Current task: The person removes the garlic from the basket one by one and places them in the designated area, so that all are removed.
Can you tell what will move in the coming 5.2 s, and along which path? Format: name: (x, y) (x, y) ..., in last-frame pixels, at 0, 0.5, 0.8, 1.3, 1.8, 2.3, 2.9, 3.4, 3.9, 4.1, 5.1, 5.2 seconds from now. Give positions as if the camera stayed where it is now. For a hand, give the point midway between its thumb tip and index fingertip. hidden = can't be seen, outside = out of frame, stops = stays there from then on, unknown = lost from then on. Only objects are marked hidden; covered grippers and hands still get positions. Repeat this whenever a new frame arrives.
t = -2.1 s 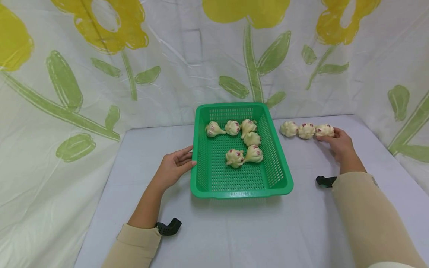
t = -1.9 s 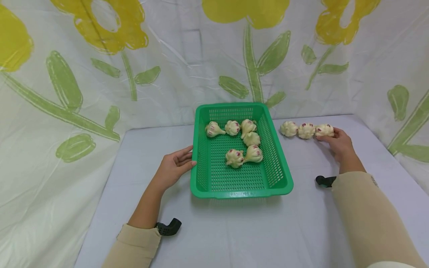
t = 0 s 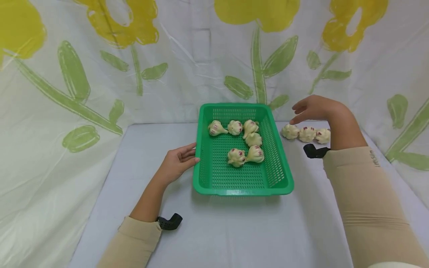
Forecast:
white garlic bulb: (237, 157) (237, 157) (237, 157) (237, 157) (233, 155) (231, 153) (230, 153) (229, 152) (228, 151) (227, 150) (222, 132) (223, 131)
right hand: (288, 116) (240, 131) (229, 143) (231, 151) (231, 153) (229, 155) (228, 156) (228, 156) (225, 155) (224, 154) (218, 134) (218, 132)

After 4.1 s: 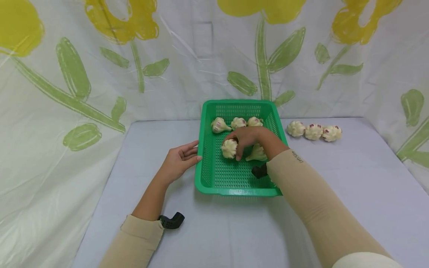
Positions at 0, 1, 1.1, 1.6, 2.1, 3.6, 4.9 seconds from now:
white garlic bulb: (229, 149) (225, 130) (225, 129) (226, 123) (228, 123) (231, 118) (358, 115)
right hand: (226, 152) (220, 132) (220, 130) (223, 122) (223, 123) (224, 121) (348, 113)

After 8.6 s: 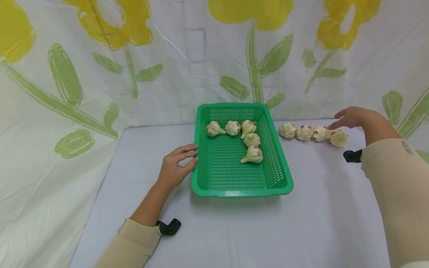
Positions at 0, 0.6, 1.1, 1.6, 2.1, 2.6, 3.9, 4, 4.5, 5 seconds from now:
white garlic bulb: (233, 128) (233, 128) (233, 128) (232, 128) (232, 130) (229, 136) (227, 137) (227, 137) (227, 137) (224, 134)
right hand: (328, 125) (273, 122) (239, 121) (229, 123) (228, 128) (228, 135) (223, 139) (222, 139) (221, 139) (218, 136)

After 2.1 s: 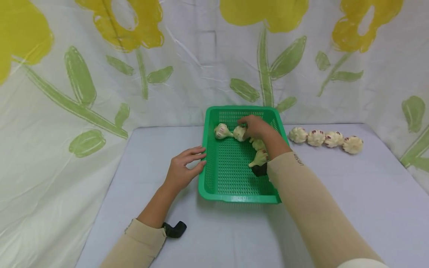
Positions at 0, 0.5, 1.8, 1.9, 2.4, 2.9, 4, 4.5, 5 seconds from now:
white garlic bulb: (240, 133) (237, 139) (235, 140) (235, 140) (235, 140) (231, 137) (230, 123) (231, 118) (233, 116)
right hand: (237, 130) (236, 138) (231, 142) (230, 142) (229, 142) (226, 138) (225, 123) (227, 119) (228, 116)

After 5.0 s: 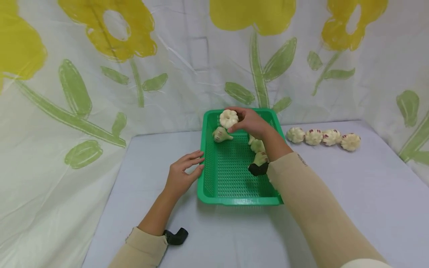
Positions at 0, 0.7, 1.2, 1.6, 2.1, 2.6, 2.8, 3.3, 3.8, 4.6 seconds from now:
white garlic bulb: (229, 119) (262, 101) (302, 118) (306, 141) (305, 151) (303, 152) (302, 150) stops
right hand: (224, 119) (258, 99) (297, 118) (300, 141) (301, 152) (300, 150) (301, 147) (303, 146) (301, 140) (268, 116)

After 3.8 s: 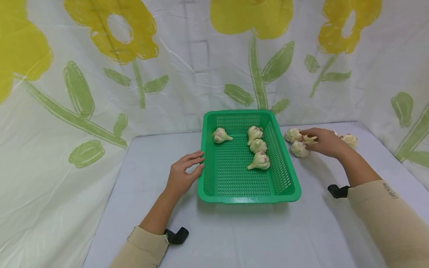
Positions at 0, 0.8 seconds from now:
right hand: (299, 140) (267, 117)

